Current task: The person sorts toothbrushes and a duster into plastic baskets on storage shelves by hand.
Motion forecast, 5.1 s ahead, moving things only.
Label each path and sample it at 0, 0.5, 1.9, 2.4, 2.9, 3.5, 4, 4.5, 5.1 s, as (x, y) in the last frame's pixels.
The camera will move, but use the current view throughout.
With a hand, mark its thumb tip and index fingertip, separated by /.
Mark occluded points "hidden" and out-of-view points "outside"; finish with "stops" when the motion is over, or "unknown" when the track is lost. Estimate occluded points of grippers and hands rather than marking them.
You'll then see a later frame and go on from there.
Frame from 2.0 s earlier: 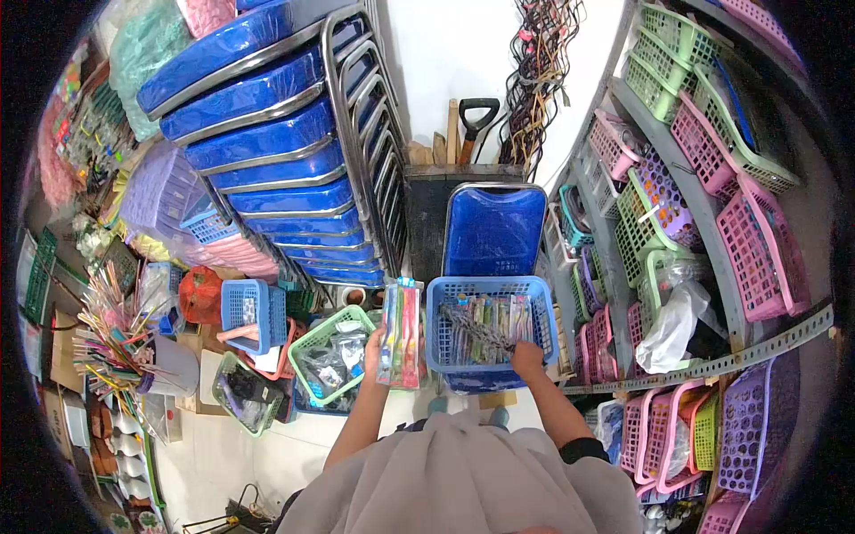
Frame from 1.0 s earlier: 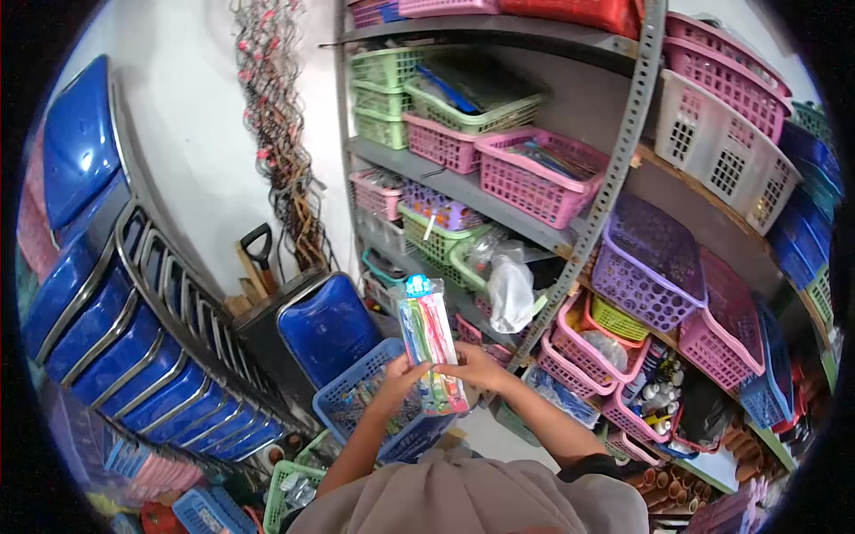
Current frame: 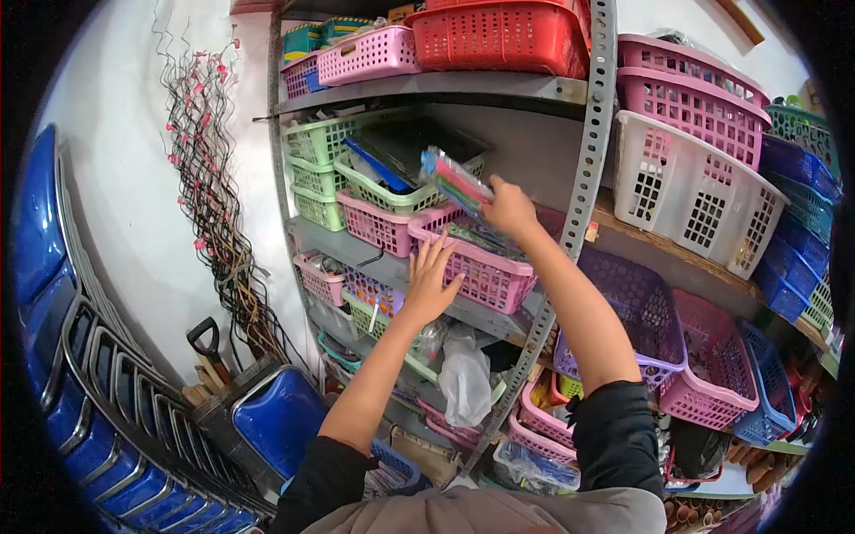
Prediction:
pack of red and green toothbrushes: (458, 184) (480, 223) hidden hidden hidden hidden hidden hidden hidden
grey fluffy duster: hidden hidden (331, 493) (318, 472) (321, 477) (319, 476) (353, 468) (316, 476) (361, 434)
pack of blue and pink toothbrushes: hidden hidden hidden hidden (339, 507) (334, 505) (314, 493) (323, 475) (353, 450)
left hand: (461, 276)/(457, 242) (460, 274)/(459, 240) (344, 516)/(339, 509) (351, 522)/(338, 518) (361, 518)/(335, 519) (345, 517)/(333, 511) (307, 519)/(326, 507) (329, 506)/(327, 487) (359, 480)/(357, 465)
right hand: (484, 203)/(492, 184) (471, 232)/(483, 241) (384, 489)/(385, 486) (383, 495)/(389, 489) (384, 498)/(385, 491) (385, 498)/(384, 491) (402, 511)/(409, 500) (411, 487)/(421, 474) (444, 450)/(448, 434)

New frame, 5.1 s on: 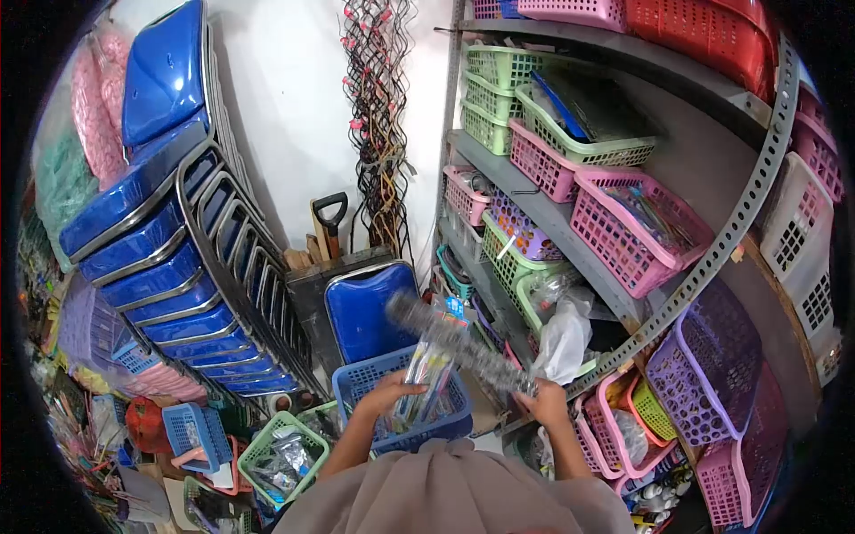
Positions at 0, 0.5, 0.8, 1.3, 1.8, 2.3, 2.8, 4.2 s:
grey fluffy duster: (462, 344) (476, 367) (482, 357) (459, 358) (467, 338) (449, 361) (418, 400) (401, 375)
pack of blue and pink toothbrushes: (433, 360) (472, 347) (468, 353) (452, 353) (442, 363) (436, 356) (423, 351) (387, 378)
left hand: (424, 390)/(429, 376) (460, 390)/(462, 368) (456, 388)/(458, 369) (405, 357)/(443, 356) (420, 360)/(443, 358) (411, 362)/(429, 354) (402, 368)/(429, 355) (388, 394)/(384, 375)
right hand: (514, 398)/(526, 385) (539, 401)/(549, 386) (541, 403)/(549, 387) (524, 402)/(532, 388) (518, 397)/(526, 384) (517, 406)/(523, 388) (493, 418)/(496, 403) (473, 412)/(480, 398)

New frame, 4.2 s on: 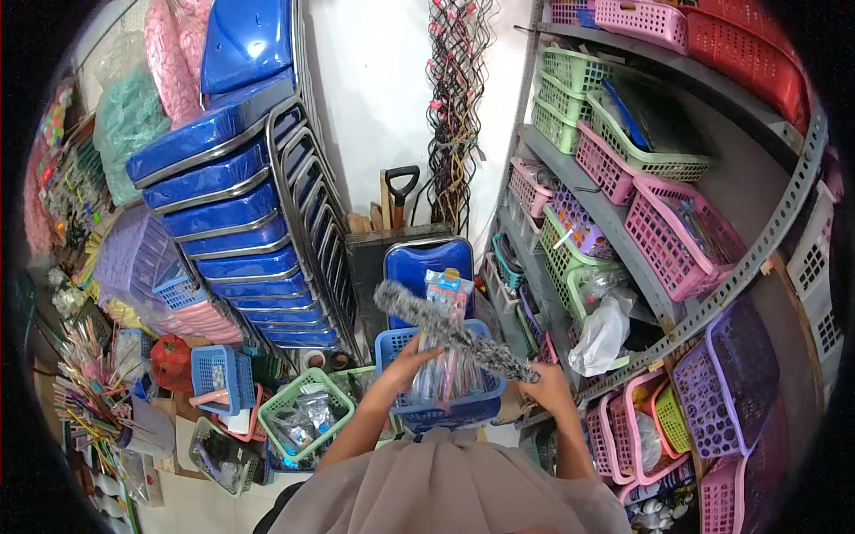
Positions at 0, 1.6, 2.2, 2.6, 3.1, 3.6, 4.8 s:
grey fluffy duster: (456, 334) (440, 386) (445, 369) (446, 365) (401, 379) (370, 414) (428, 375)
pack of blue and pink toothbrushes: (441, 336) (417, 370) (416, 372) (420, 374) (383, 361) (360, 358) (341, 370)
left hand: (441, 349)/(439, 333) (383, 354)/(416, 363) (379, 360)/(406, 357) (394, 360)/(424, 370) (363, 356)/(394, 355) (348, 357)/(375, 358) (323, 374)/(350, 366)
right hand: (516, 379)/(524, 368) (481, 452)/(492, 442) (477, 443)/(489, 431) (472, 442)/(485, 429) (446, 438)/(451, 420) (440, 447)/(434, 424) (460, 386)/(462, 375)

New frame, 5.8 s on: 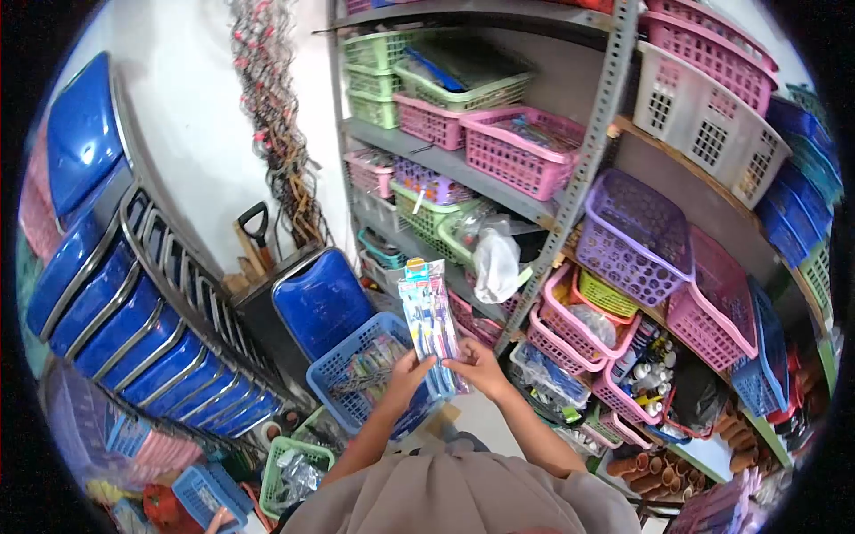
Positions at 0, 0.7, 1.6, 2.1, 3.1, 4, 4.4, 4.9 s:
pack of blue and pink toothbrushes: (432, 328) (493, 141) (558, 115) (563, 135) hidden hidden hidden hidden
left hand: (432, 358)/(435, 351) (480, 169)/(482, 162) (536, 100)/(543, 92) (533, 127)/(542, 122) (375, 264)/(375, 256) (377, 406)/(373, 403) (378, 402)/(363, 402) (382, 402)/(360, 404)
right hand: (446, 365)/(450, 351) (523, 209)/(524, 205) (515, 201)/(517, 194) (513, 202)/(517, 197) (465, 230)/(470, 229) (420, 367)/(417, 358) (414, 374)/(416, 366) (412, 373)/(415, 368)

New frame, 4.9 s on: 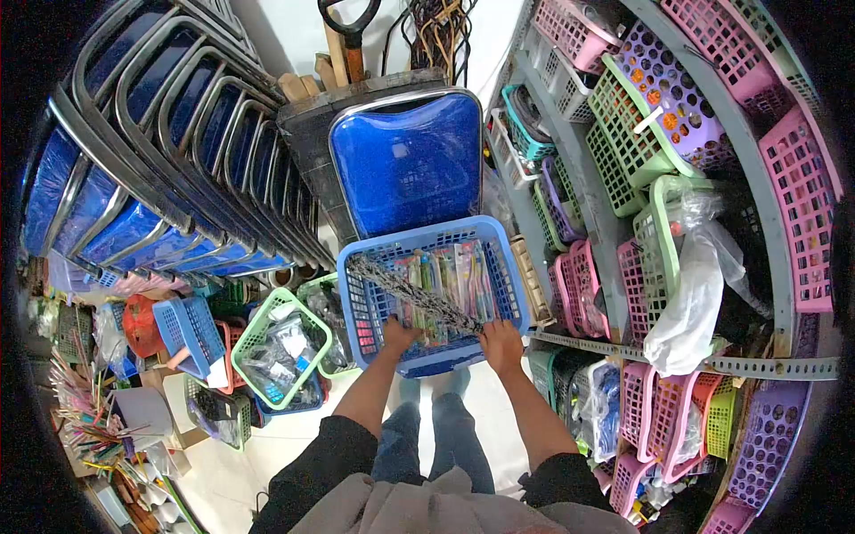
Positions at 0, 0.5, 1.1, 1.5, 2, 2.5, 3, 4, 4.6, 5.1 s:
grey fluffy duster: (417, 294) (428, 291) (493, 431) outside outside outside outside outside (617, 505) (578, 398)
pack of multicolored toothbrushes: (407, 302) (404, 305) (426, 375) (426, 455) (425, 462) (393, 521) (383, 494) (578, 493) (644, 322) (536, 317)
left hand: (421, 331)/(392, 315) (406, 344)/(400, 323) (405, 436)/(403, 373) (380, 498)/(395, 441) (365, 496)/(387, 439) outside/(391, 495) (333, 506)/(390, 486) (532, 509)/(597, 493) (603, 348)/(626, 341) (506, 344)/(558, 291)
right hand: (480, 335)/(488, 331) (493, 356)/(500, 345) (538, 459)/(559, 445) (570, 495)/(601, 487) (546, 518)/(576, 509) (548, 515)/(577, 508) (550, 525)/(578, 517) (576, 520)/(605, 507) (622, 447)/(644, 430) (594, 401)/(610, 380)

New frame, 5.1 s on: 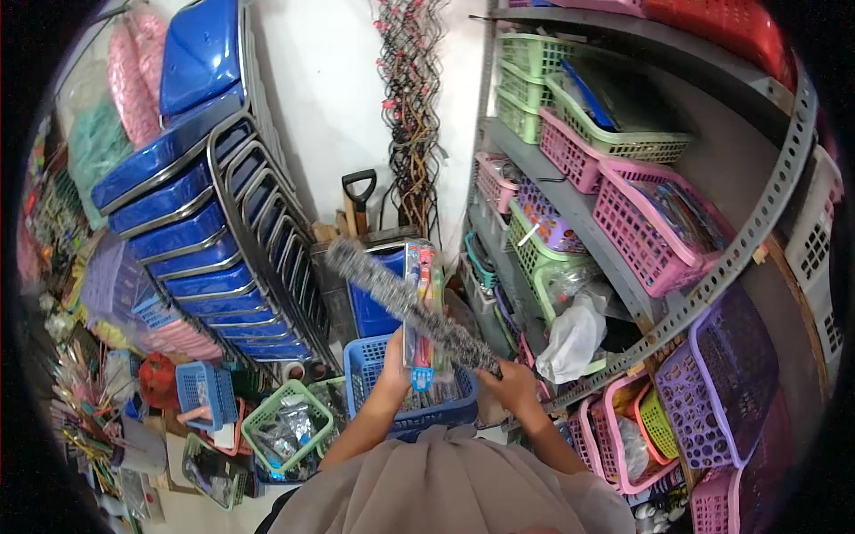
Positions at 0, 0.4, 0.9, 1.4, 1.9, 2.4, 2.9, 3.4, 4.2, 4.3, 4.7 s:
grey fluffy duster: (414, 307) (379, 348) (430, 316) (449, 277) (437, 291) (411, 338) (422, 302) (378, 353) (317, 389) (334, 360) (388, 389)
pack of multicolored toothbrushes: (423, 315) (408, 314) (433, 329) (434, 338) (436, 332) (423, 326) (415, 334) (388, 329) (322, 341) (324, 345) (311, 369)
left hand: (408, 317)/(433, 307) (397, 319)/(418, 316) (437, 334)/(432, 321) (439, 340)/(437, 317) (429, 340)/(434, 324) (402, 318)/(429, 313) (396, 332)/(412, 325) (370, 324)/(398, 314) (313, 339)/(333, 333) (312, 343)/(330, 339) (299, 361)/(318, 361)
right hand: (479, 376)/(492, 369) (467, 385)/(481, 371) (512, 352)/(526, 342) (508, 345)/(523, 339) (502, 352)/(518, 344) (491, 371)/(506, 361) (484, 364)/(499, 360) (459, 388)/(470, 375) (385, 420)/(403, 410) (390, 411)/(412, 410) (412, 425)/(425, 424)

